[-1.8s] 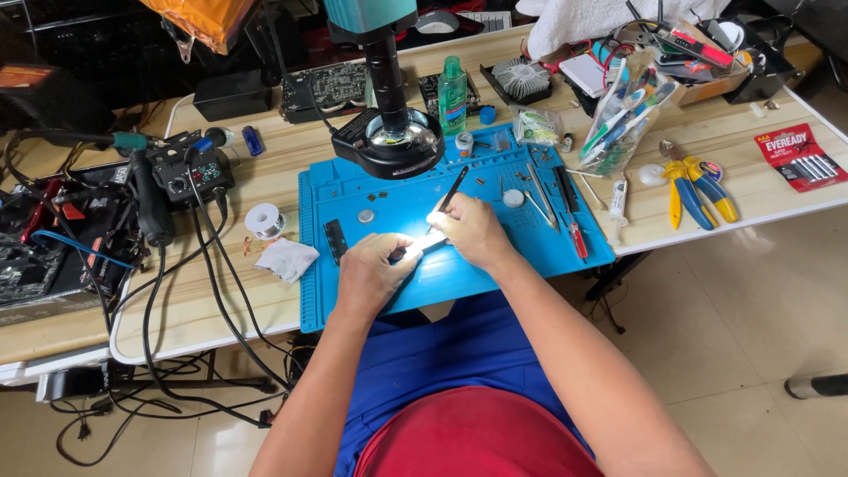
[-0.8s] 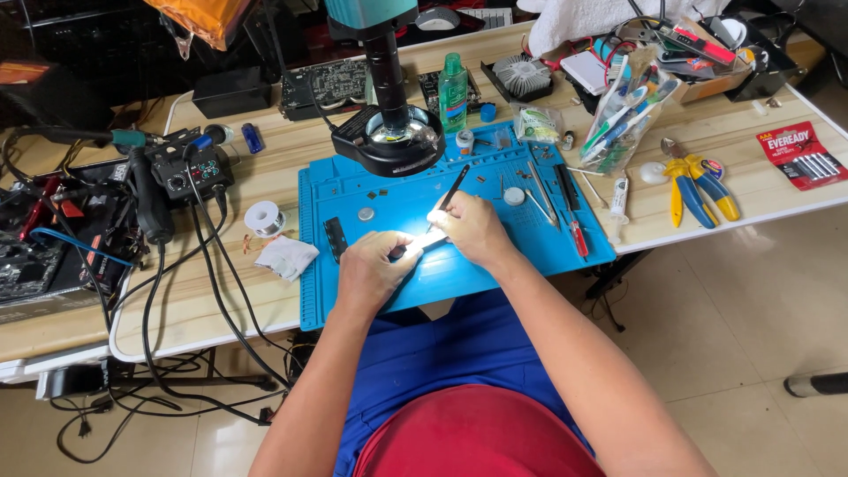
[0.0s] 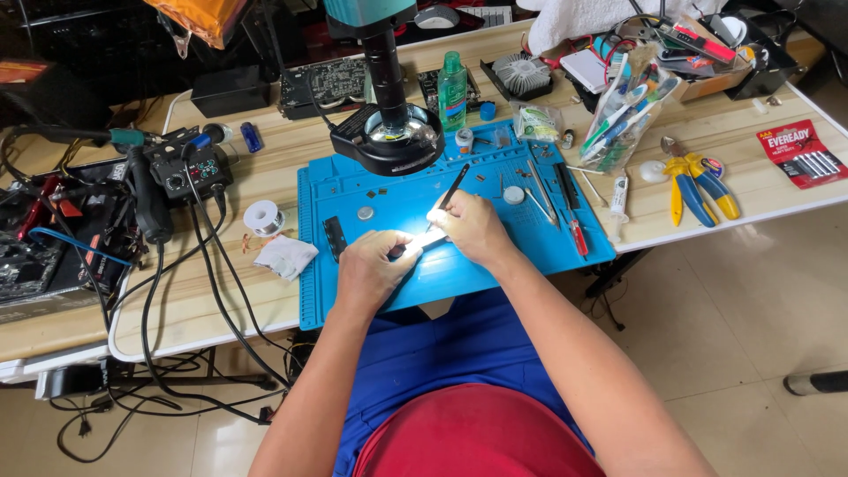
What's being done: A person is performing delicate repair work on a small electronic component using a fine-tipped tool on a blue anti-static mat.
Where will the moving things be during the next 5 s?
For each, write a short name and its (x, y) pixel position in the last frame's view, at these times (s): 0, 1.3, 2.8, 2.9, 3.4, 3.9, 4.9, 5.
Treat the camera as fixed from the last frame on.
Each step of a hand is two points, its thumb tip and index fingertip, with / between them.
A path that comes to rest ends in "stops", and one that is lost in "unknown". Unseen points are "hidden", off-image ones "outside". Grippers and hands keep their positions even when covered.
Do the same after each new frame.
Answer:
black fine-tipped tweezers: (450, 195) (452, 194) (451, 193) (452, 193) (454, 193) (455, 195) (467, 198) (466, 211)
left hand: (418, 248)/(411, 242) (418, 248)/(411, 242) (415, 245)/(410, 241) (415, 244)/(409, 243) (407, 238)/(403, 246) stops
right hand: (435, 216)/(435, 213) (435, 213)/(435, 212) (436, 212)/(435, 212) (437, 213)/(435, 211) (438, 212)/(431, 199) (437, 207)/(430, 196) (446, 205)/(447, 202) (439, 220)/(440, 214)

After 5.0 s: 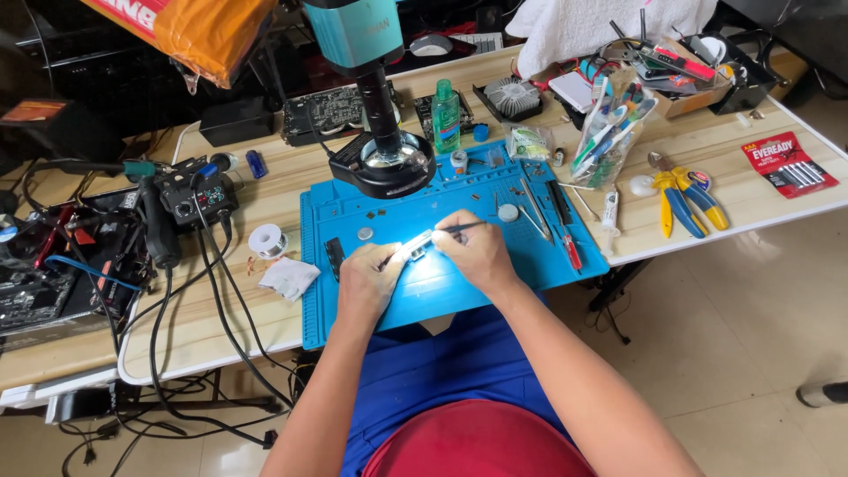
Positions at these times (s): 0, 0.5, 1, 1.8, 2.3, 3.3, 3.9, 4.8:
black fine-tipped tweezers: (460, 228) (456, 231) (456, 230) (455, 230) (465, 221) (450, 216) (444, 219) (442, 219)
left hand: (402, 255)/(401, 247) (402, 255)/(400, 249) (402, 255)/(401, 248) (401, 256)/(400, 249) (409, 262)/(404, 256) stops

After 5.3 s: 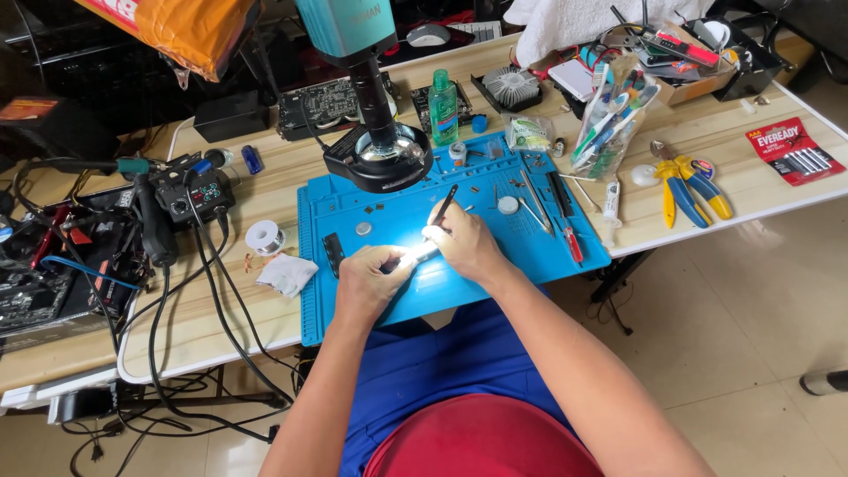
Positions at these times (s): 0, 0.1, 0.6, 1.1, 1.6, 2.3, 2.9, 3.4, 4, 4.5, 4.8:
black fine-tipped tweezers: (441, 212) (441, 212) (442, 212) (443, 212) (446, 210) (442, 211) (441, 211) (442, 211) (446, 209) (463, 202) (452, 229)
right hand: (426, 229)/(429, 222) (426, 230)/(430, 222) (426, 230)/(430, 224) (426, 228)/(430, 221) (429, 227)/(430, 220) (426, 229)/(428, 221) (425, 230)/(429, 223) (426, 229)/(429, 222) (427, 225)/(430, 217) (448, 204)/(440, 195) (436, 235)/(431, 222)

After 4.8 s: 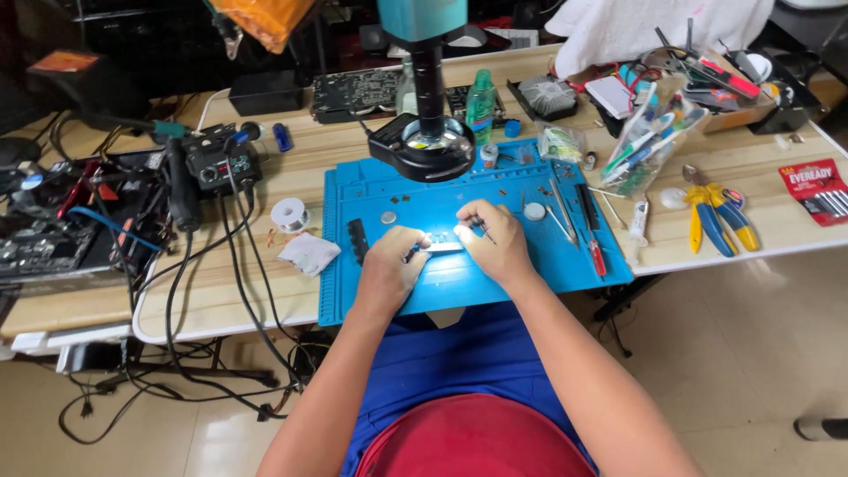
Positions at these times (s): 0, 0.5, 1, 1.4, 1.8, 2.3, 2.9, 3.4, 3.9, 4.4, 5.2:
left hand: (425, 254)/(429, 242) (423, 253)/(425, 251) (428, 252)/(417, 245) (379, 221)/(375, 219) (428, 124)/(395, 91) (451, 101)/(421, 78) (445, 102)/(416, 84) stops
right hand: (462, 233)/(459, 219) (453, 250)/(453, 236) (461, 245)/(458, 233) stops

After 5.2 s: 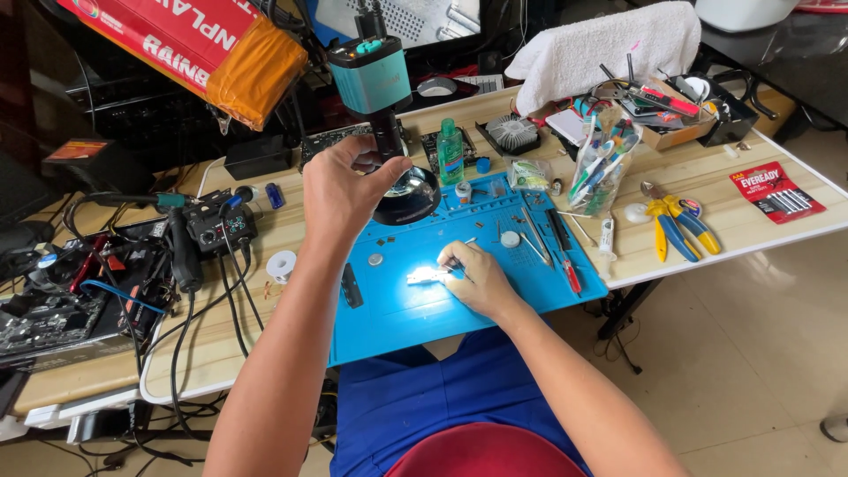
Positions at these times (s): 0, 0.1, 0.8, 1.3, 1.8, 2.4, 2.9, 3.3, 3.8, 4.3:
black fine-tipped tweezers: (453, 268) (453, 268) (454, 267) (454, 269) (453, 268) (457, 270) (456, 263) (464, 253) (465, 249) (456, 259)
left hand: (404, 160)/(379, 146) (404, 159)/(380, 146) (407, 161)/(381, 145) (402, 163)/(369, 141) (384, 283)/(377, 272) (401, 298)/(400, 270) (412, 287)/(409, 276) (410, 279)/(410, 270) (414, 280)/(414, 276) (412, 281)/(416, 281)
right hand: (448, 279)/(442, 267) (448, 280)/(442, 267) (447, 280)/(443, 268) (449, 280)/(443, 267) (453, 280)/(444, 267) (455, 281)/(446, 268) (446, 272)/(443, 262) (447, 261)/(444, 255) (447, 257)/(446, 253) (444, 265)/(440, 253)

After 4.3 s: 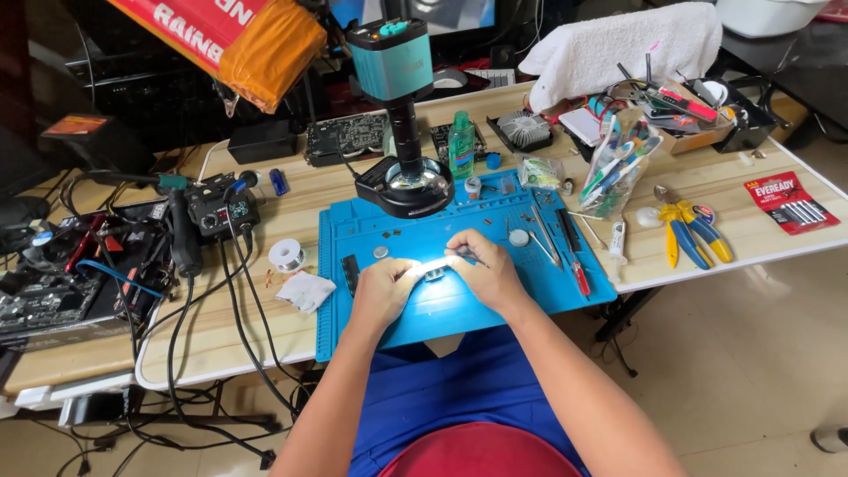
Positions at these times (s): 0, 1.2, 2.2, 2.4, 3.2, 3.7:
left hand: (418, 275)/(421, 275) (427, 153)/(394, 130) (416, 149)/(395, 130) (415, 150)/(395, 130) (420, 156)/(398, 131) (414, 288)/(410, 260)

